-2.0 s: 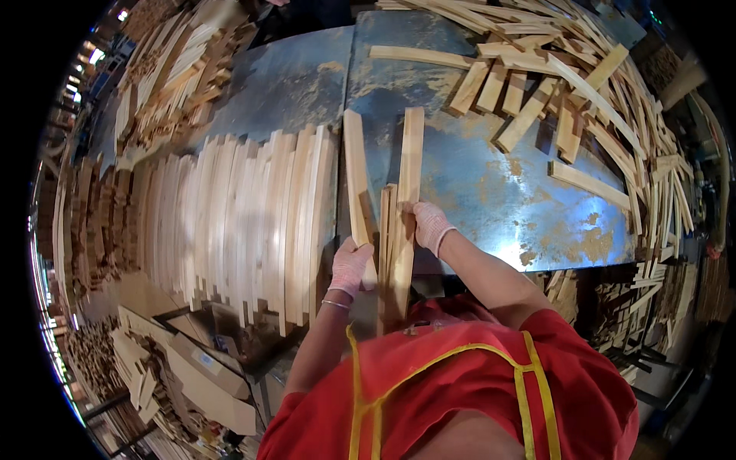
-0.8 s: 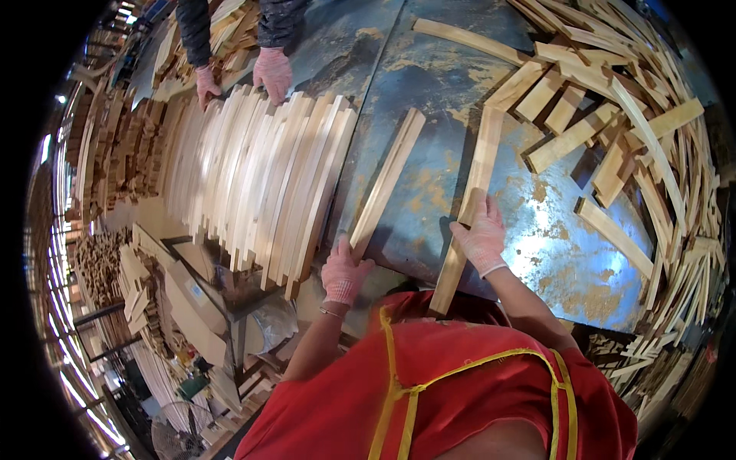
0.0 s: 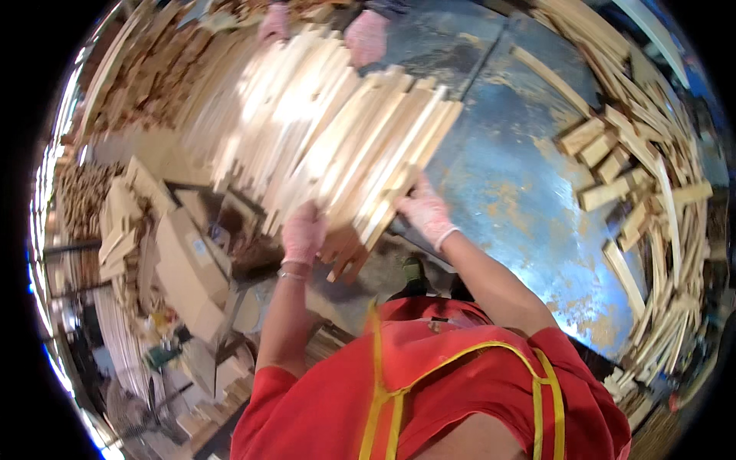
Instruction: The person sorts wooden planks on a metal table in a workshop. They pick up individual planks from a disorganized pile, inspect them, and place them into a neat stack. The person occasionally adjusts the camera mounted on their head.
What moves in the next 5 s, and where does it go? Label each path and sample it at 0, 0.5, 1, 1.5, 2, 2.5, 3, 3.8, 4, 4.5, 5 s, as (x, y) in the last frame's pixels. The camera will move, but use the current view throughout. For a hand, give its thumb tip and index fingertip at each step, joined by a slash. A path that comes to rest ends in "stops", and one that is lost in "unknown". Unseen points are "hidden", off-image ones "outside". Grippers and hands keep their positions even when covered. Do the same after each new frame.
tan wooden plank: (636, 224) (636, 224) (636, 224) (635, 210) (518, 192) (436, 173) hidden hidden hidden hidden hidden
yellowish wooden plank: (615, 187) (615, 187) (615, 187) (615, 187) (615, 187) (599, 189) (559, 215) (485, 190) (478, 198) (427, 135) hidden
light wooden plank: (624, 279) (624, 279) (624, 279) (624, 279) (624, 279) (624, 279) (617, 270) (490, 193) (480, 205) (419, 118) (625, 183)
left hand: (322, 217)/(316, 209) (372, 206)/(362, 179) (520, 261)/(528, 230) (534, 266)/(536, 237) (491, 252)/(486, 242) (437, 228)/(432, 190) (509, 255)/(509, 221) (466, 244)/(459, 221) (405, 239)/(398, 206) (393, 223)/(395, 189) (572, 213)/(576, 179)
right hand: (392, 196)/(405, 168) (582, 210)/(586, 208) (552, 231)/(554, 221) (625, 213)/(620, 207) (529, 268)/(522, 263) (603, 181)/(599, 179) (620, 289)/(630, 270) (479, 189)/(486, 192) (473, 195)/(483, 194) (414, 192)/(419, 182) (608, 242)/(599, 229)

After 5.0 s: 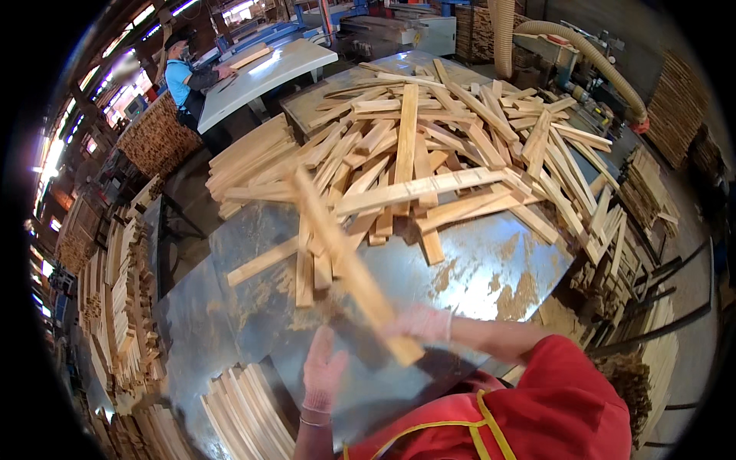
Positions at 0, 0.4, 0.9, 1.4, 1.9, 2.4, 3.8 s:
light wooden plank: (351, 264) (405, 54) (448, 67) hidden hidden hidden hidden
long yellowish wooden plank: (406, 144) (406, 144) (397, 146) (442, 250) (421, 359) (273, 373) hidden
whitish plank with dark marks: (420, 189) (420, 189) (441, 206) (423, 276) (399, 356) (373, 428) hidden
long tan wooden plank: (474, 106) (477, 114) (478, 119) (479, 127) (432, 204) (434, 242) (421, 239)
left hand: (342, 357)/(321, 330) (385, 206)/(365, 187) (397, 166)/(385, 172) (426, 218)/(434, 222) (392, 310)/(395, 307) (323, 388)/(315, 380) (317, 410)/(303, 402)
right hand: (378, 338)/(374, 326) (468, 71)/(465, 76) (490, 126)/(503, 126) (465, 181)/(471, 155) (420, 279)/(427, 248) (440, 292)/(449, 270) (363, 426)/(356, 410)

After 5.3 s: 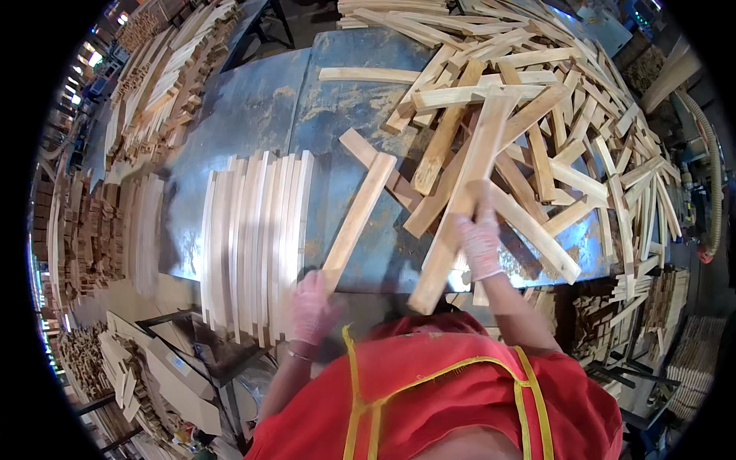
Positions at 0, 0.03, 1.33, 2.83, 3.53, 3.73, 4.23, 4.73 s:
long tan wooden plank: (460, 201) (453, 204) (327, 229) hidden hidden hidden hidden hidden
smooth wooden plank: (359, 221) (358, 223) (318, 223) hidden hidden hidden hidden hidden
golden wooden plank: (449, 127) (449, 127) (449, 127) (452, 117) (429, 189) (406, 189) (245, 238) hidden
golden wooden plank: (536, 144) (536, 144) (536, 144) (528, 123) (442, 201) (424, 200) (262, 237) hidden
brown wooden plank: (517, 124) (517, 124) (517, 124) (517, 124) (517, 124) (517, 124) (475, 119) (370, 229)
left hand: (344, 302)/(324, 272) (352, 300)/(333, 269) (326, 261)/(311, 246) (420, 168)/(405, 154) (412, 279)/(408, 272) (379, 280)/(371, 270) (263, 293)/(239, 278) (353, 277)/(334, 257)
right hand: (459, 214)/(480, 183) (448, 219)/(470, 187) (329, 255)/(335, 242) (523, 145)/(523, 136) (408, 302)/(403, 282) (413, 279)/(404, 268) (459, 166)/(483, 148) (391, 320)/(397, 277)

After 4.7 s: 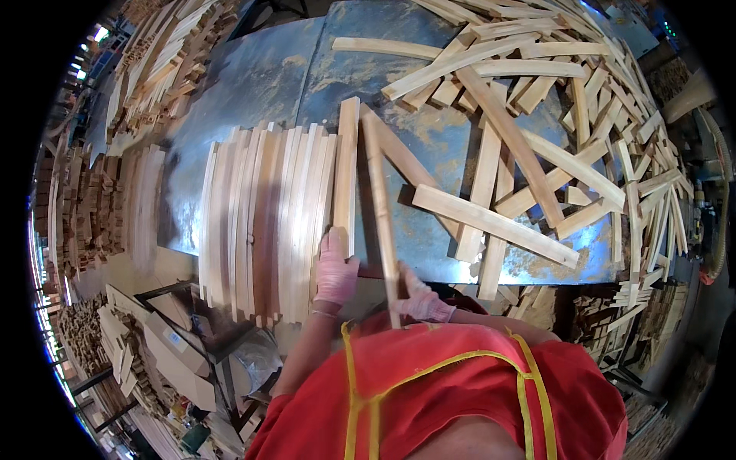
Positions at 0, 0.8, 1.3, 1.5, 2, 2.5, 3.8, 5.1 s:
brown wooden plank: (381, 213) (335, 212) (335, 212) hidden hidden hidden hidden hidden
pale wooden plank: (345, 190) (320, 214) hidden hidden hidden hidden hidden hidden
brown wooden plank: (514, 146) (514, 146) (458, 165) (379, 177) (339, 223) hidden hidden hidden
whitish wooden plank: (497, 227) (489, 231) (495, 242) (490, 235) (406, 208) (357, 191) hidden hidden
long light wooden plank: (483, 178) (483, 178) (483, 178) (483, 178) (483, 178) (483, 178) (554, 189) (383, 248)
left hand: (357, 259)/(338, 236) (407, 258)/(392, 221) (439, 246)/(423, 211) (391, 223)/(374, 207) (359, 239)/(341, 213) (355, 251)/(345, 224) (357, 258)/(349, 229) (285, 308)/(271, 313)
right hand: (393, 306)/(403, 262) (488, 211)/(493, 193) (459, 230)/(474, 205) (479, 251)/(491, 216) (404, 218)/(421, 211) (420, 216)/(432, 186) (513, 196)/(520, 189) (398, 251)/(395, 244)

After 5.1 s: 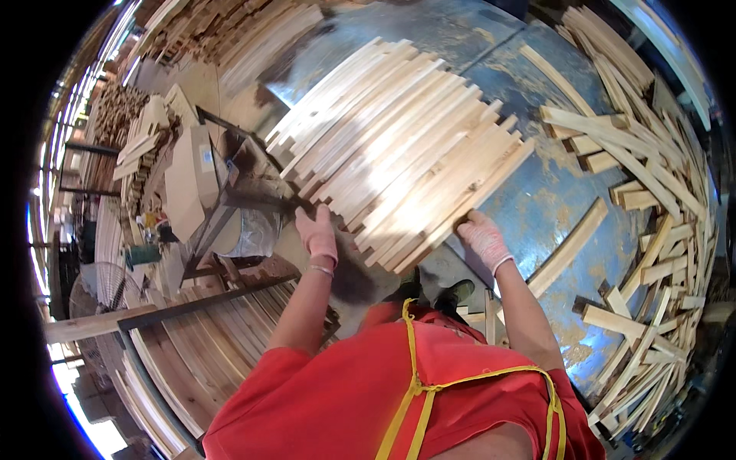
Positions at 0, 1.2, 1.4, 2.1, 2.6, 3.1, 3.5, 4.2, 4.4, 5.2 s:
bundle of wooden planks: (431, 190) (471, 173) (511, 104) (444, 162) (413, 138) stops
small bunch of curved planks: hidden hidden hidden hidden hidden hidden (450, 179) (487, 176) (530, 212) (483, 179)
left hand: (332, 203)/(313, 200) (462, 169)/(438, 160) (493, 116)/(456, 84) (381, 155)/(382, 152) (294, 157)/(304, 164) (287, 152)/(296, 143) (302, 185)/(315, 193) (333, 205)/(329, 193) (317, 197)/(325, 209) (413, 244)/(418, 220)
right hand: (462, 229)/(461, 223) (518, 175)/(523, 185) (576, 145)/(587, 140) (502, 240)/(516, 216) (447, 208)/(458, 184) (374, 219)/(391, 196) (417, 194)/(425, 188) (467, 184)/(463, 185) (507, 229)/(514, 223) (458, 187)/(498, 187)

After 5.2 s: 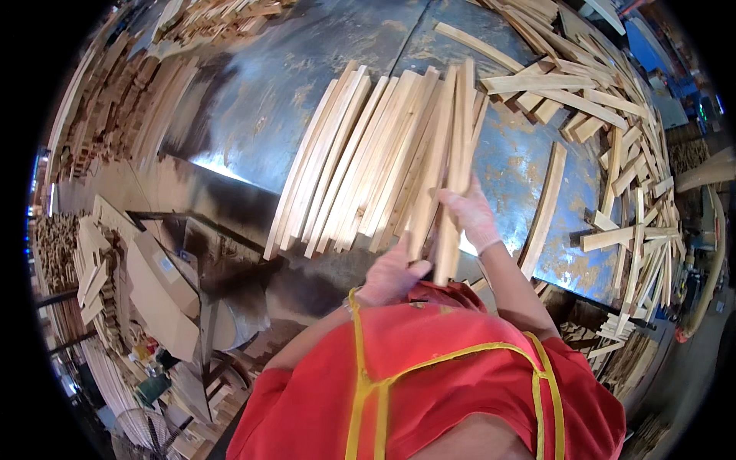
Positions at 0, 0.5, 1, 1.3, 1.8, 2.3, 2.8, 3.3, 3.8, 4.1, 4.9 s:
bundle of wooden planks: (403, 161) (403, 161) (403, 161) (403, 161) (410, 150) (393, 145) (291, 129) (293, 126) (286, 120) (285, 118) (277, 138)
small bunch of curved planks: (452, 172) (440, 169) (437, 168) (441, 164) (436, 157) (423, 146) (295, 126) (296, 108) (287, 110) stops
thin wooden plank: (313, 155) (313, 155) (306, 140) (344, 133) (342, 151) hidden hidden hidden hidden hidden hidden
curved yellowish plank: hidden hidden hidden hidden hidden hidden (327, 143) (350, 132) (401, 139) (424, 139) (326, 138)
left hand: (423, 263)/(413, 237) (286, 249)/(295, 259) (268, 190)/(279, 188) (350, 233)/(334, 205) (357, 195)/(337, 179) (326, 170)/(306, 169) (233, 146)/(228, 149) (317, 186)/(293, 141) (277, 170)/(254, 146) (288, 174)/(266, 146) (233, 165)/(213, 150)
right hand: (440, 193)/(469, 175) (432, 205)/(462, 168) (427, 208)/(454, 172) (422, 207)/(451, 173) (457, 188)/(472, 175) (435, 198)/(442, 190) (327, 161)/(346, 147) (339, 160)/(345, 155) (404, 154)/(416, 135) (425, 180)/(441, 153) (325, 149)/(345, 142)

